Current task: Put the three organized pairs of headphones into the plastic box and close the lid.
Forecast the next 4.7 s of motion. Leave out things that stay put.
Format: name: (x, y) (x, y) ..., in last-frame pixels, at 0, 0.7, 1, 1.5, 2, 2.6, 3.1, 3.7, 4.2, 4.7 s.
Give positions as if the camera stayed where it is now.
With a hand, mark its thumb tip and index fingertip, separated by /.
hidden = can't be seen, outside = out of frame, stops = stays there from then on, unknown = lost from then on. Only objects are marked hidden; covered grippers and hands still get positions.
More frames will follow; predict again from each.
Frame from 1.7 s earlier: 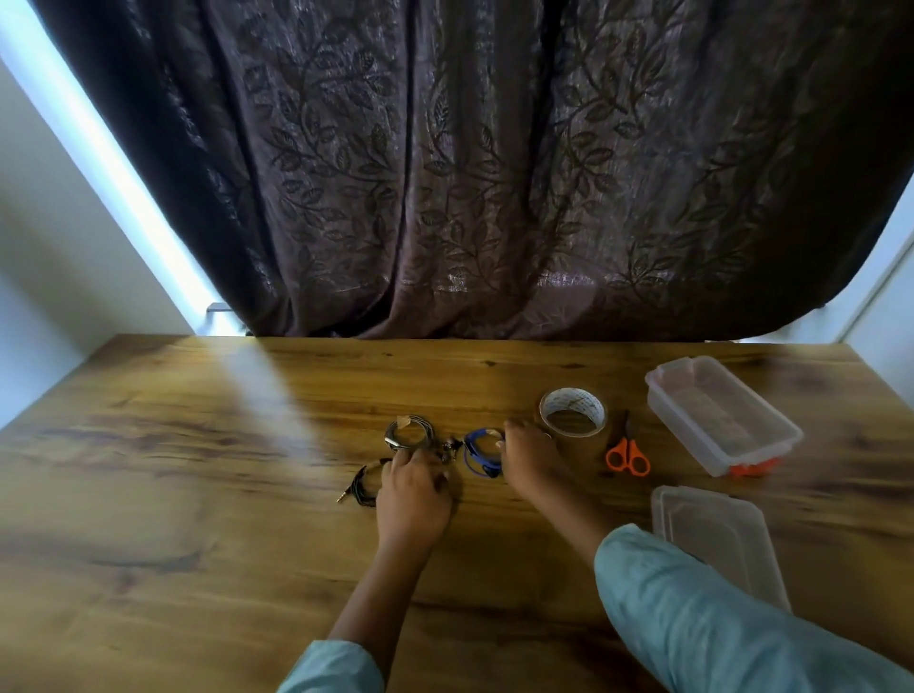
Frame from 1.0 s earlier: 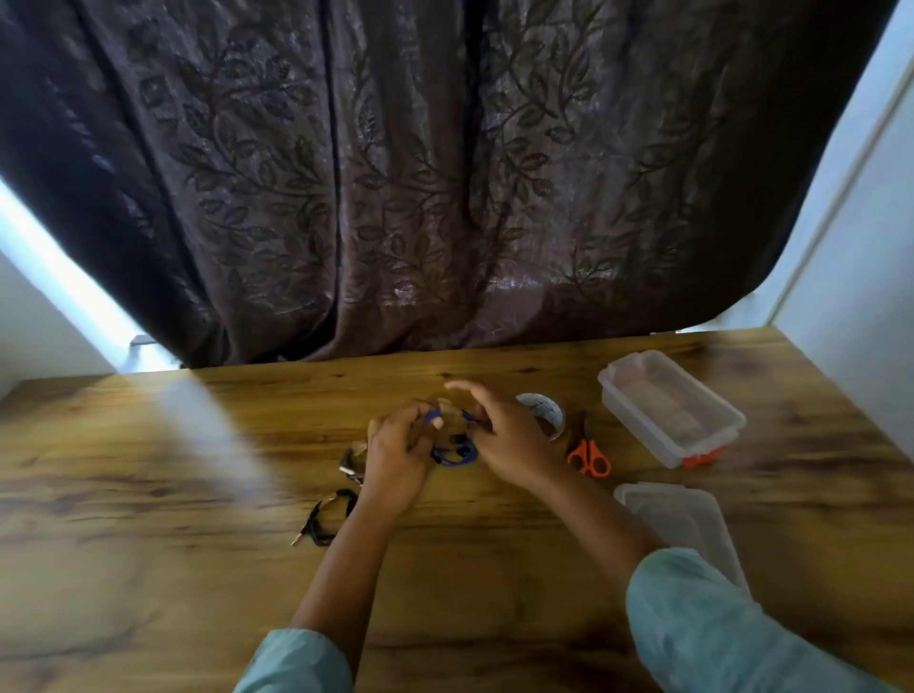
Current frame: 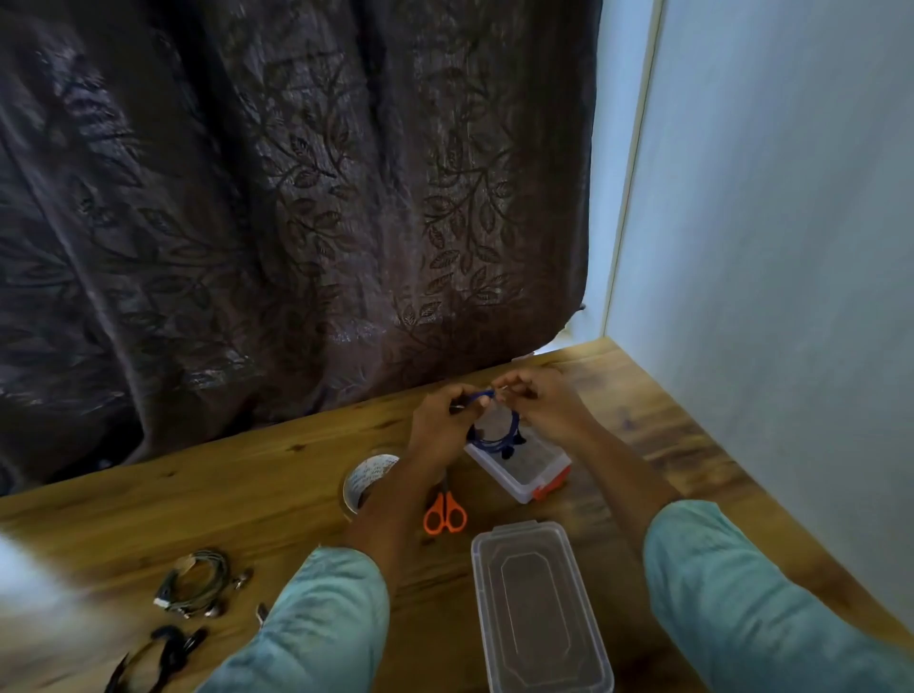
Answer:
grey coiled earphones: (196, 582) (196, 582) (196, 582) (196, 582) (196, 582) (203, 579) (206, 568) (389, 432) (519, 441) (509, 451)
left hand: (485, 398)/(491, 397) (473, 403)/(476, 402) (469, 402)/(474, 395) (364, 463)/(374, 457) (117, 669)/(123, 652) (180, 575)/(166, 594) (179, 564)/(169, 554) (363, 433)/(369, 415) (487, 427)/(485, 413) (479, 422)/(482, 418)
right hand: (495, 394)/(490, 389) (495, 420)/(495, 390) (501, 415)/(494, 408) (408, 411)/(405, 411) (234, 571)/(230, 576) (216, 565)/(227, 550) (214, 579)/(221, 561) (409, 435)/(413, 419) (534, 427)/(539, 419) (534, 426)/(530, 423)

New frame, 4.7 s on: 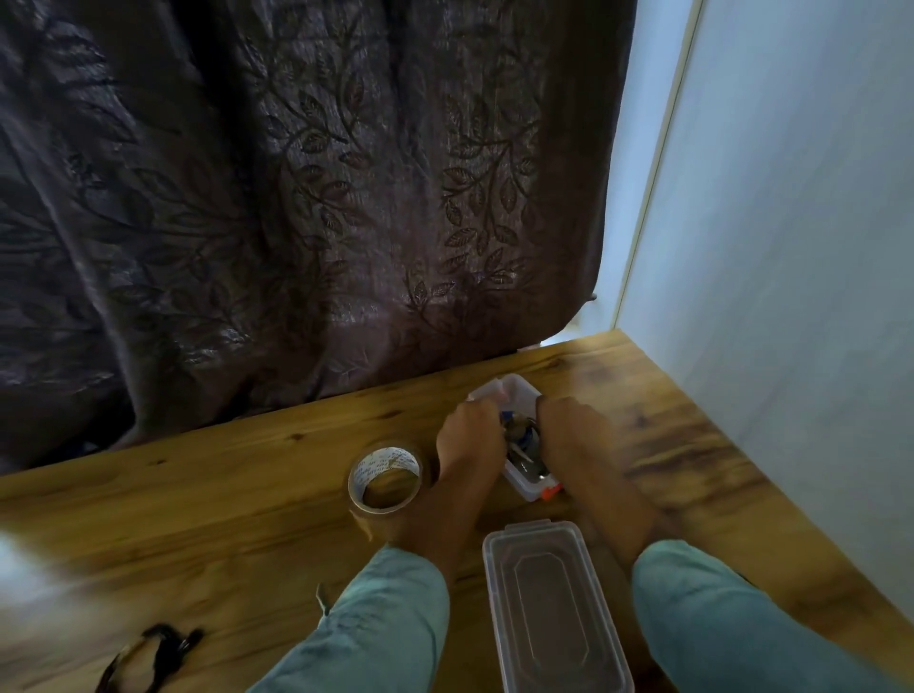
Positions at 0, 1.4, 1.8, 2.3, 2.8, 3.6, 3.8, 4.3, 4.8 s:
black coiled earphones: (149, 659) (146, 663) (180, 592) (404, 437) (517, 411) (507, 423) stops
clear plastic lid: (554, 612) (554, 612) (554, 612) (554, 612) (554, 612) (554, 612) (554, 612) (560, 630) (567, 619)
left hand: (493, 416)/(495, 412) (121, 655)/(115, 655) (157, 571)/(158, 570) (386, 421)/(389, 412) (500, 391)/(498, 389) (483, 413)/(475, 401) (490, 476)/(486, 476) (529, 608)/(520, 577) (504, 608)/(486, 550)
right hand: (551, 422)/(546, 418) (151, 638)/(168, 623) (196, 581)/(200, 586) (415, 432)/(420, 428) (532, 406)/(541, 408) (541, 422)/(534, 417) (537, 455)/(533, 454) (578, 563)/(584, 528) (590, 554)/(579, 535)

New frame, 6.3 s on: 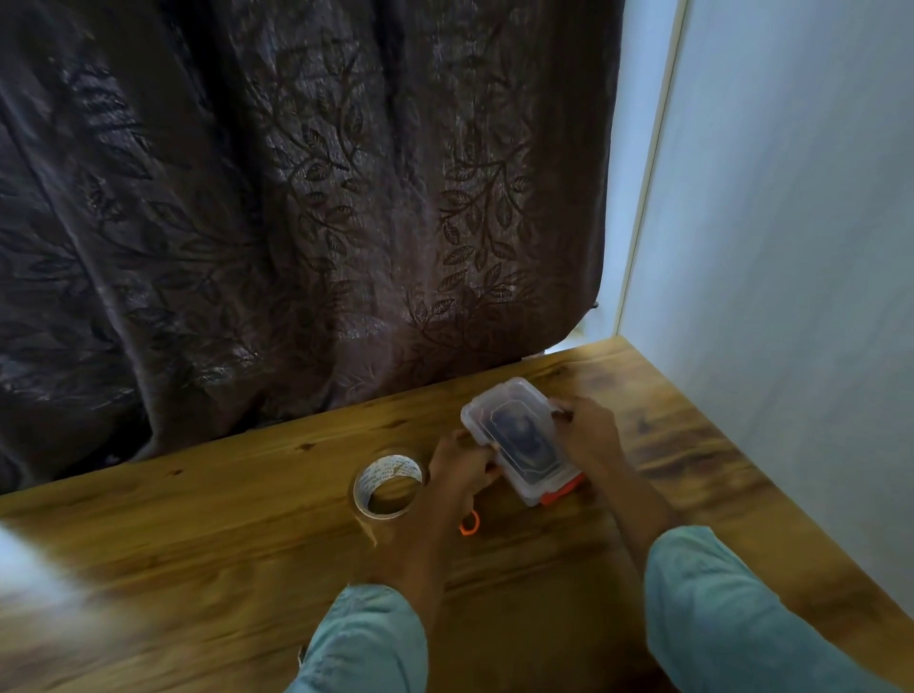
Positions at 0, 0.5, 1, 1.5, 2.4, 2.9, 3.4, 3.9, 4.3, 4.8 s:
clear plastic box with orange latches: (524, 449) (527, 451) (371, 474) (135, 674) (140, 688) (143, 685) (155, 673) (167, 607) (214, 526) (234, 514)
clear plastic lid: hidden (524, 436) (381, 443) (194, 620) (193, 640) (185, 643) (185, 634) (185, 576) (217, 508) (227, 503)

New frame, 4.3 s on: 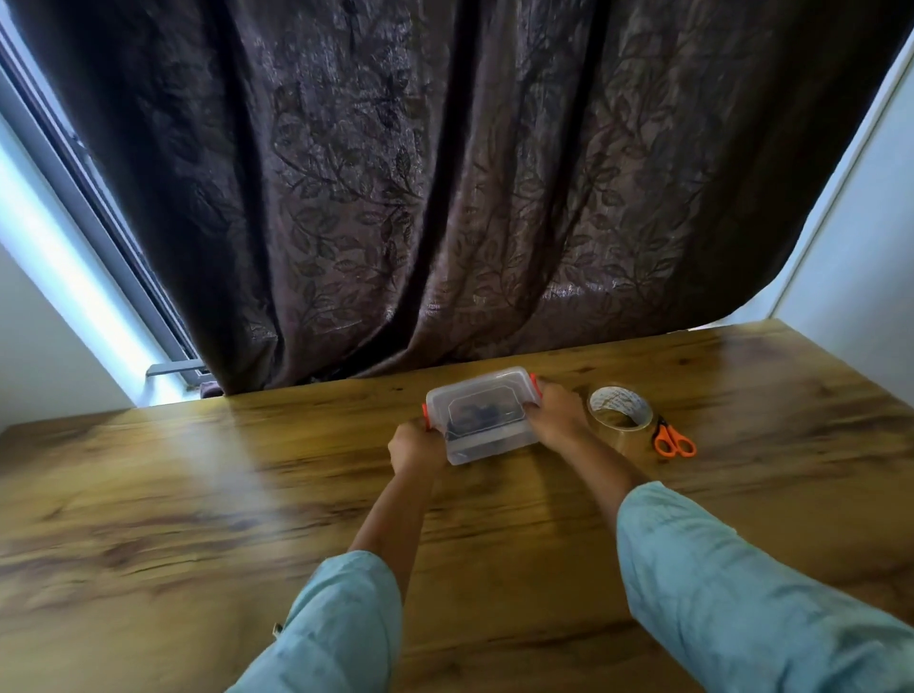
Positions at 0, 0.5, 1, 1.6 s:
roll of brown tape: (618, 417) (606, 417) (608, 434) (521, 513)
left hand: (432, 431)/(441, 439) (518, 432)/(524, 416) (613, 442)/(576, 415) (519, 523)/(481, 489)
right hand: (524, 398)/(525, 381) (605, 375)/(607, 368) (611, 439)/(628, 429) (573, 490)/(572, 479)

